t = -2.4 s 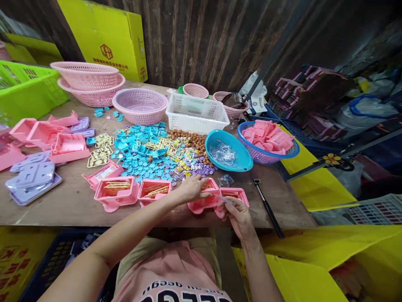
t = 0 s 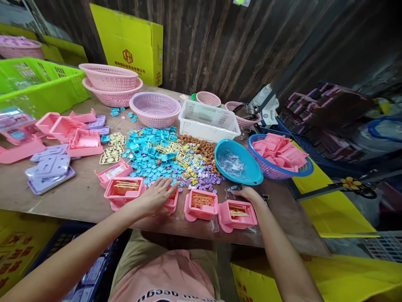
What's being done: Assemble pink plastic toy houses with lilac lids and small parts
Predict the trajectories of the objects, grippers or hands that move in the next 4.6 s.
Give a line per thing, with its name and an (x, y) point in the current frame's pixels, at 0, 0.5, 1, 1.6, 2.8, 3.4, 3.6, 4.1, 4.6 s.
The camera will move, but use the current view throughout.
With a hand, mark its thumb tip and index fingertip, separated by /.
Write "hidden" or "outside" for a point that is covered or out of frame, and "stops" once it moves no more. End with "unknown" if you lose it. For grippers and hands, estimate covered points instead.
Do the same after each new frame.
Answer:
pink toy house: (124, 192) (124, 192) (124, 192) (124, 192) (134, 192) (122, 198) (120, 199) (118, 197) (114, 197)
pink toy house: (170, 200) (161, 200) stops
clear plastic window piece: (234, 190) (239, 195) (186, 187) hidden hidden hidden hidden hidden hidden
clear plastic window piece: hidden hidden hidden hidden (229, 191) (178, 178) (157, 185) (147, 189) hidden
left hand: (171, 209)/(182, 184) (175, 196)/(176, 186) unknown
right hand: (234, 178)/(236, 182) (241, 200)/(239, 191) (187, 190)/(184, 188) (183, 189)/(182, 188) (226, 187)/(230, 189) (180, 175)/(181, 178) (150, 186)/(151, 176) (148, 187)/(147, 181) (150, 190)/(148, 182)

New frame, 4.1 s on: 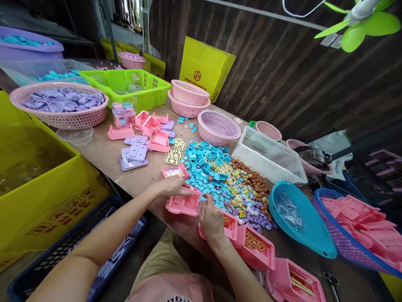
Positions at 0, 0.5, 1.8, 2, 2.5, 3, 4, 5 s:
pink toy house: (184, 202) (184, 202) (179, 209) stops
lilac lid: hidden hidden (144, 147) (178, 176) (184, 197) stops
lilac lid: hidden hidden hidden hidden hidden hidden (263, 182) (244, 217)
lilac lid: hidden hidden hidden (135, 160) (135, 160) (135, 160) (135, 160) (194, 171)
left hand: (191, 195)/(187, 193) (189, 196)/(185, 196) (147, 158)/(134, 142) (168, 185)/(172, 157) (179, 192)/(176, 176) (176, 190)/(176, 183) (233, 216)/(231, 184) (180, 174)/(175, 178)
right hand: (205, 202)/(203, 196) (203, 205)/(201, 196) (234, 216)/(229, 210) (209, 208)/(209, 193) (180, 210)/(180, 183) (178, 211)/(176, 184) (229, 183)/(234, 173) (211, 231)/(208, 203)

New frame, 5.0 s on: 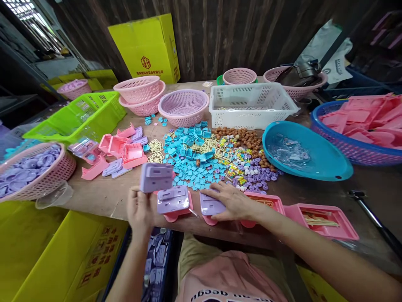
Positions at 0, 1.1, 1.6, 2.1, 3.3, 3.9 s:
lilac lid: (157, 177) (214, 188) (270, 203) (280, 206) (305, 198) (262, 209)
left hand: (141, 190)/(144, 192) (193, 188)/(197, 188) (248, 181)/(247, 188) (267, 196)/(264, 180) (297, 218)/(316, 203) (247, 216)/(252, 183)
right hand: (211, 218)/(199, 191) (226, 211)/(214, 187) (286, 216)/(269, 182) (284, 217)/(267, 191) (314, 192)/(286, 171) (265, 224)/(248, 190)

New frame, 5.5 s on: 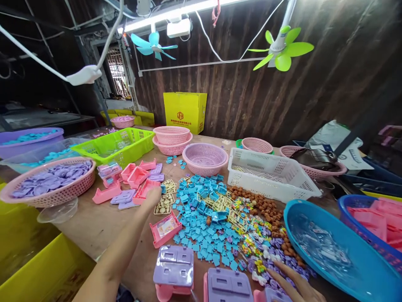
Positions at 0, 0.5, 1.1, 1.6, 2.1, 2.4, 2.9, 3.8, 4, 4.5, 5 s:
lilac lid: hidden hidden (257, 281) outside outside outside outside outside outside outside outside
left hand: (163, 196)/(160, 194) (166, 181)/(163, 180) (268, 250)/(259, 251) outside outside outside outside outside outside outside (238, 225)/(233, 218)

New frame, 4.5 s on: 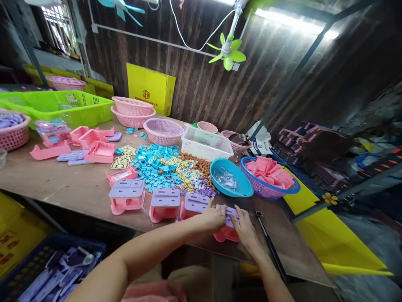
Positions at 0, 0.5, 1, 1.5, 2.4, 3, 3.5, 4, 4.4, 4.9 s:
handful of small toy figures: hidden hidden hidden hidden (200, 174) (229, 208) (229, 210) (228, 210) (224, 216) (203, 214)
left hand: (227, 227)/(225, 206) (182, 170)/(179, 168) (164, 173)/(164, 170) (186, 172)/(188, 176) (207, 179)/(200, 179) (233, 208)/(232, 207) (236, 211)/(231, 208) (235, 211)/(232, 210) (236, 222)/(230, 221) (210, 212)/(207, 213)
right hand: (233, 215)/(232, 206) (206, 184)/(201, 181) (191, 179)/(192, 176) (205, 184)/(201, 182) (234, 237)/(236, 235) (232, 231)/(227, 230) (232, 230)/(228, 230) (241, 238)/(248, 237) (230, 233)/(231, 221) (210, 227)/(208, 219)

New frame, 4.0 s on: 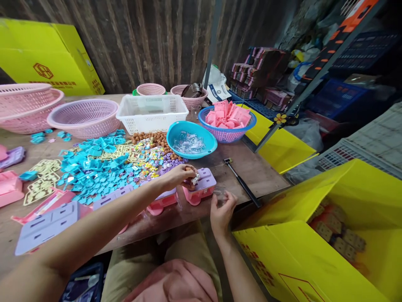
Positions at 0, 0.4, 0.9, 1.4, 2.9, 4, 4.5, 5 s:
pink toy house: (128, 223) (128, 223) (128, 223) (128, 223) (128, 223) (125, 212) (124, 214) (127, 220)
pink toy house: (162, 202) (162, 202) (162, 202) (161, 202) (152, 201) stops
lilac lid: (113, 198) (113, 198) (113, 198) (113, 198) (113, 198) (117, 194) (117, 194) (121, 204)
lilac lid: (163, 192) (163, 192) (163, 192) (164, 183) (157, 184) stops
handful of small toy figures: (194, 179) (189, 190) (163, 202) hidden hidden hidden hidden hidden
left hand: (201, 176)/(198, 176) (200, 190)/(197, 190) (168, 197)/(168, 198) (158, 197)/(164, 184) (124, 210)/(147, 188) (108, 210)/(118, 184) (108, 212)/(119, 184) (115, 220)/(120, 194)
right hand: (216, 195)/(222, 190) (200, 203)/(196, 192) (176, 211)/(170, 205) (167, 199)/(171, 193) (136, 220)/(137, 212) (126, 207)/(126, 204) (129, 209)/(126, 206) (198, 202)/(205, 192)

